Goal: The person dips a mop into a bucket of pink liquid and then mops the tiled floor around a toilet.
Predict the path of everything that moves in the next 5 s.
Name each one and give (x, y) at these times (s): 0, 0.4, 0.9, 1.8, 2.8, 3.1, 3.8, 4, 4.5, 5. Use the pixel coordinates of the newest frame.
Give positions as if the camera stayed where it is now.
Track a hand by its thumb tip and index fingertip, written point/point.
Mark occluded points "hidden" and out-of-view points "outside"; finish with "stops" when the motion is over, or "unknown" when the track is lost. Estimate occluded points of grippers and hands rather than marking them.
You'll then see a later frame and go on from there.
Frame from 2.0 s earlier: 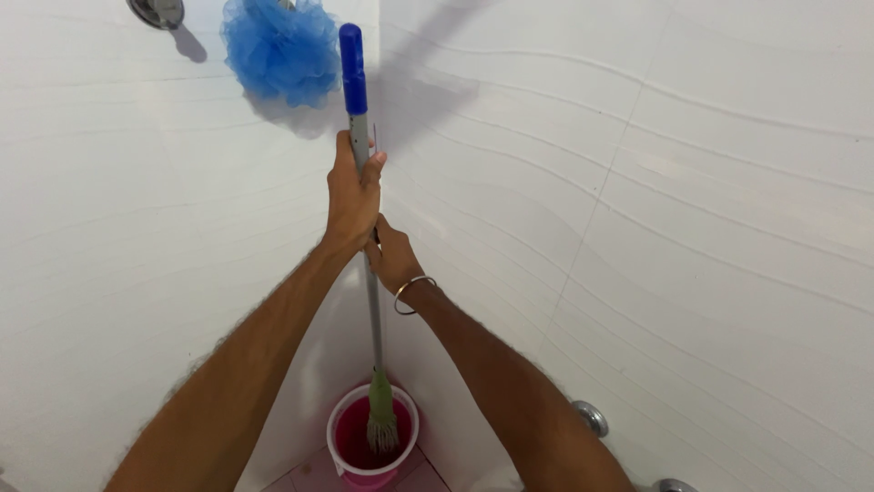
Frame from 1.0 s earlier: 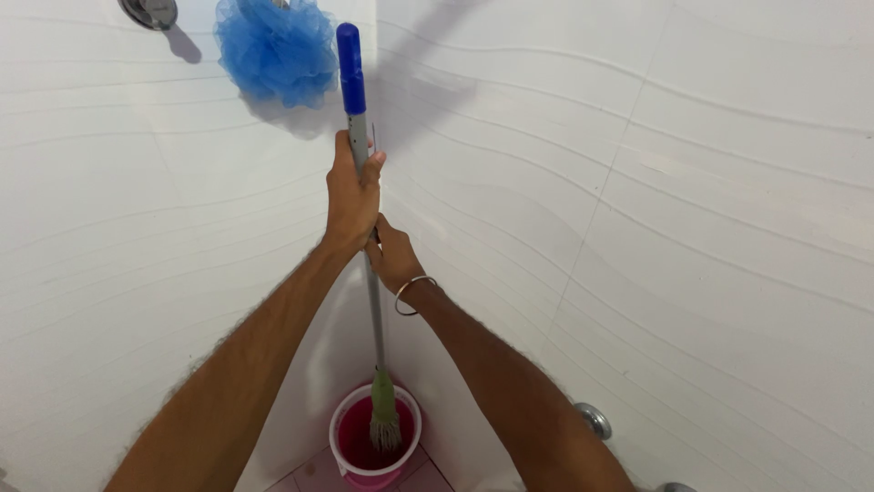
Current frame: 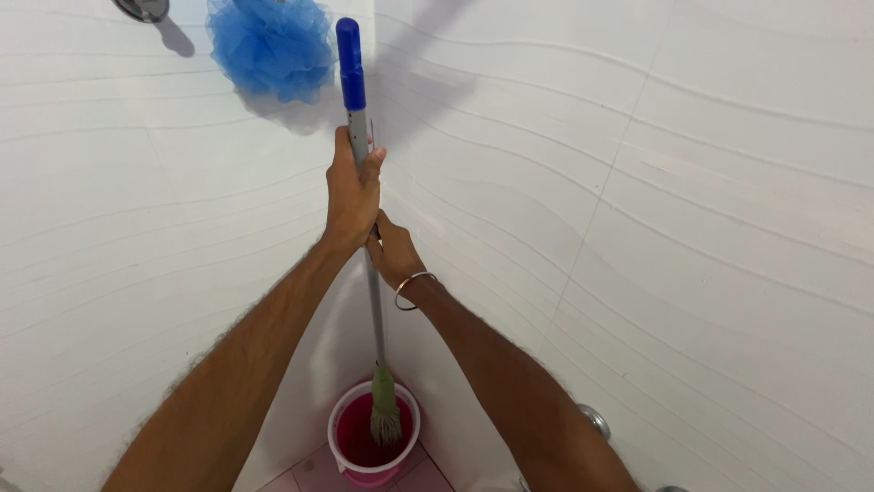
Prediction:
string mop with grey pole, blue grip and green head: (371, 258) (370, 258) (372, 259) (343, 252) (201, 279) (153, 296) (135, 309) (155, 312) (208, 314) (227, 316)
left hand: (377, 148)/(371, 143) (379, 147)/(370, 142) (378, 150)/(370, 140) (341, 133)/(332, 124) (137, 138)/(125, 131) (63, 152)/(47, 148) (45, 162)/(27, 161) (80, 173)/(62, 166) (163, 193)/(151, 185) (190, 202)/(181, 192)
right hand: (365, 231)/(367, 227) (363, 234)/(365, 224) (363, 231)/(366, 220) (336, 228)/(341, 215) (183, 250)/(186, 234) (128, 269)/(132, 250) (110, 281)/(117, 264) (139, 285)/(142, 269) (192, 287)/(201, 275) (217, 288)/(225, 278)

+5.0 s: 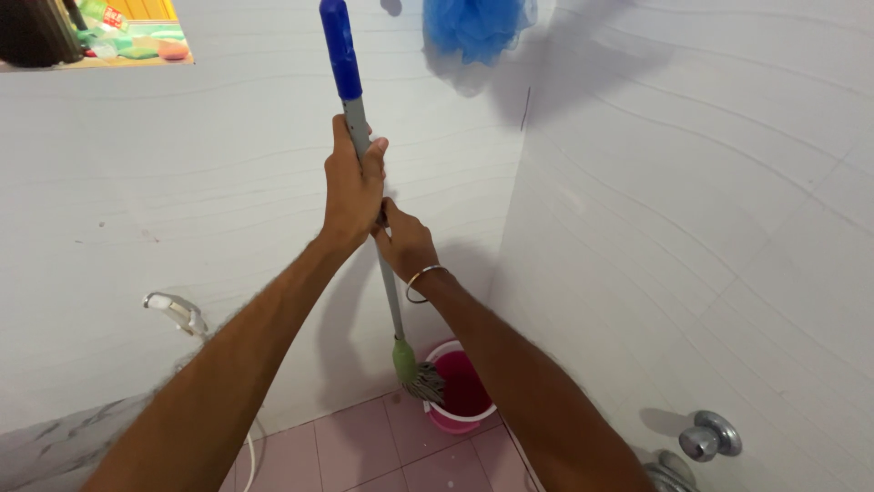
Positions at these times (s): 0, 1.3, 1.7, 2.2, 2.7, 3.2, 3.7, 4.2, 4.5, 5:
string mop with grey pole, blue grip and green head: (381, 249) (427, 247) (446, 262) (422, 272) (391, 273) (375, 244) (341, 237) (281, 265) (279, 354) (263, 442)
left hand: (378, 137)/(370, 127) (434, 154)/(421, 154) (461, 178)/(447, 173) (428, 201)/(416, 194) (384, 195)/(370, 190) (371, 161)/(358, 153) (325, 147)/(309, 137) (247, 175)/(232, 166) (258, 300)/(259, 295) (253, 422)/(245, 403)
right hand: (371, 223)/(377, 214) (406, 234)/(412, 230) (421, 246)/(427, 242) (384, 254)/(398, 263) (359, 259)/(375, 258) (357, 238)/(368, 235) (324, 232)/(333, 226) (265, 255)/(275, 251) (269, 340)/(273, 332) (256, 440)/(259, 449)

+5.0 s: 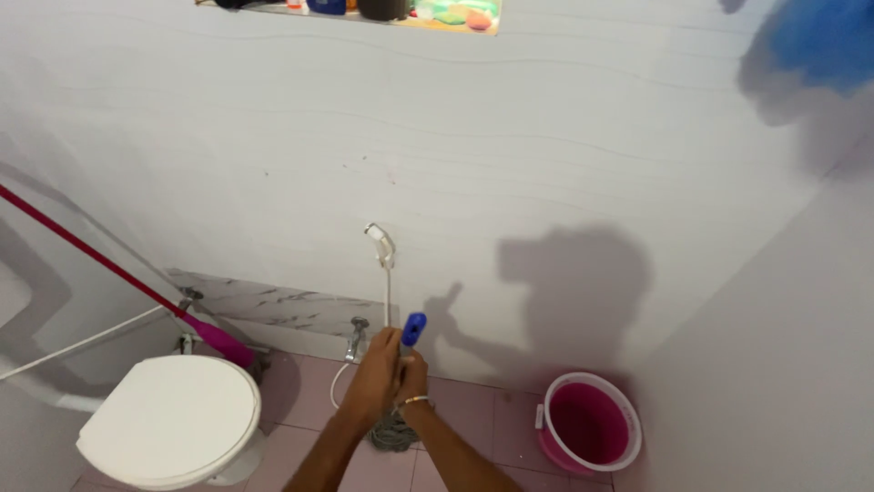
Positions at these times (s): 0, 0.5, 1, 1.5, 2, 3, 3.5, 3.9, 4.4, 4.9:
string mop with grey pole, blue grip and green head: (402, 372) (394, 392) (396, 384) (409, 363) (454, 360) (373, 458) (378, 435) (402, 386) (411, 368) (377, 437)
left hand: (408, 357)/(406, 337) (394, 381)/(393, 365) (402, 376)/(398, 358) (404, 392)/(398, 362) (450, 367)/(446, 364) (366, 478)/(355, 486) (365, 447)/(363, 441) (391, 391)/(386, 395) (400, 372)/(396, 371) (363, 445)/(359, 448)
right hand: (391, 361)/(390, 369) (375, 386)/(380, 384) (377, 385)/(379, 369) (406, 347)/(406, 353) (486, 308)/(480, 328) (411, 390)/(423, 419) (436, 354)/(440, 384) (463, 337)/(473, 363) (488, 312)/(492, 337) (450, 356)/(458, 382)

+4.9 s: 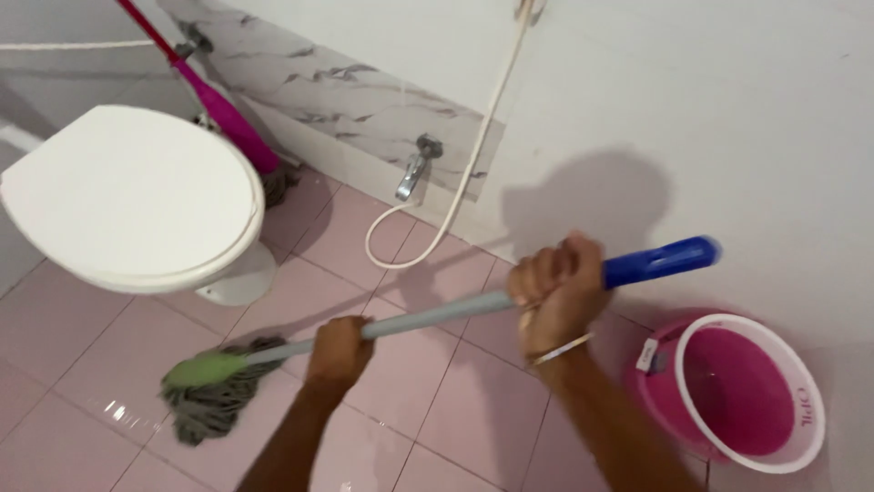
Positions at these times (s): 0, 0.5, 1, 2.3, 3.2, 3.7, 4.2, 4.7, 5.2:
string mop with grey pole, blue grip and green head: (396, 325) (222, 407) (351, 317) (186, 439) outside (443, 425) (404, 423) outside outside
left hand: (373, 326)/(367, 329) (204, 436)/(200, 437) (347, 319)/(335, 326) (181, 432)/(178, 419) (300, 467)/(301, 463) (392, 374)/(390, 375) (365, 372)/(360, 371) (177, 462)/(174, 463) outside
right hand: (571, 232)/(575, 283) (327, 303)/(322, 349) (563, 167)/(580, 240) (297, 347)/(300, 397) (546, 402)/(556, 485) outside (688, 477)/outside outside outside

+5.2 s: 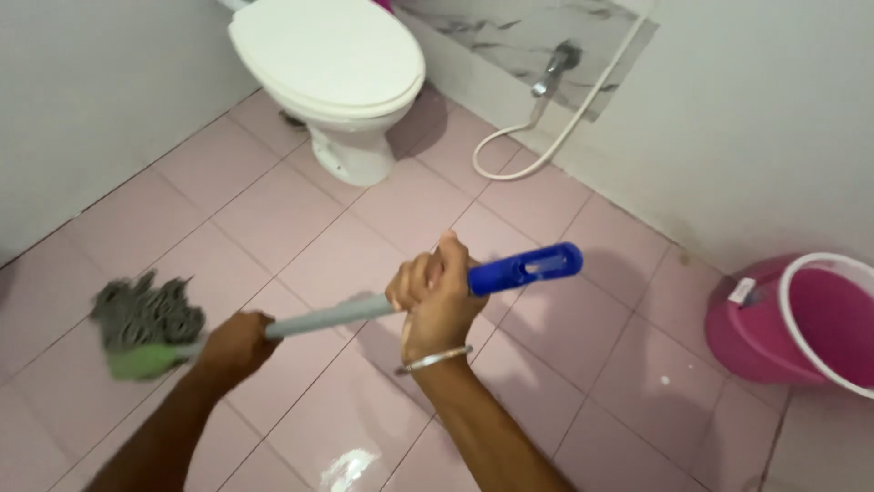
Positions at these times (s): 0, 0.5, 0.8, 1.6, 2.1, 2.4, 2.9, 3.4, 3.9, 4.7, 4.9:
string mop with grey pole, blue grip and green head: (314, 321) (444, 336) (571, 330) (608, 294) (533, 308) (431, 326) (280, 377) (302, 458) (447, 488) (544, 457) (529, 460)
left hand: (280, 331)/(274, 332) (388, 335)/(388, 334) (492, 314)/(499, 310) (538, 269)/(527, 265) (472, 283)/(463, 282) (388, 299)/(379, 299) (249, 365)/(243, 365) (258, 455)/(243, 446) (380, 441)/(367, 438) (472, 376)/(461, 366) (453, 382)/(442, 373)
right hand: (451, 226)/(448, 277) (685, 285)/(679, 362) outside outside (823, 330)/(789, 407) (622, 326)/(612, 405) (407, 344)/(401, 417) (452, 400)/(457, 467) outside outside outside

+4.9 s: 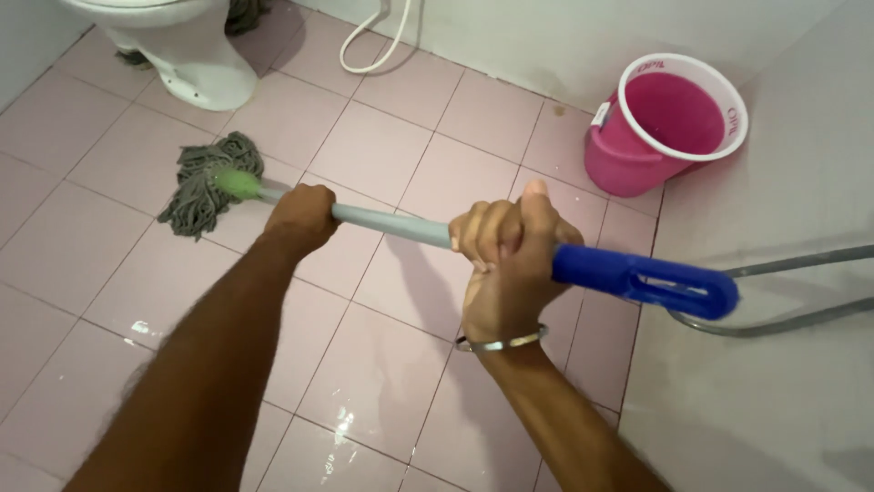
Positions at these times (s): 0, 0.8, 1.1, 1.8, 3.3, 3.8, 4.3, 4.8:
string mop with grey pole, blue grip and green head: (380, 221) (177, 326) (159, 364) (351, 307) (196, 383) (218, 420) (350, 331) (435, 230)
left hand: (337, 221)/(326, 218) (156, 331)/(147, 336) (145, 367)/(130, 370) (322, 298)/(310, 299) (173, 372)/(165, 380) (202, 424)/(187, 430) (315, 328)/(295, 326) (402, 228)/(389, 221)
right hand: (531, 186)/(519, 260) (255, 248)/(260, 315) (223, 265)/(236, 344) (604, 268)/(590, 368) (291, 325)/(295, 406) (344, 325)/(359, 400) (576, 277)/(571, 354) (694, 205)/(649, 285)

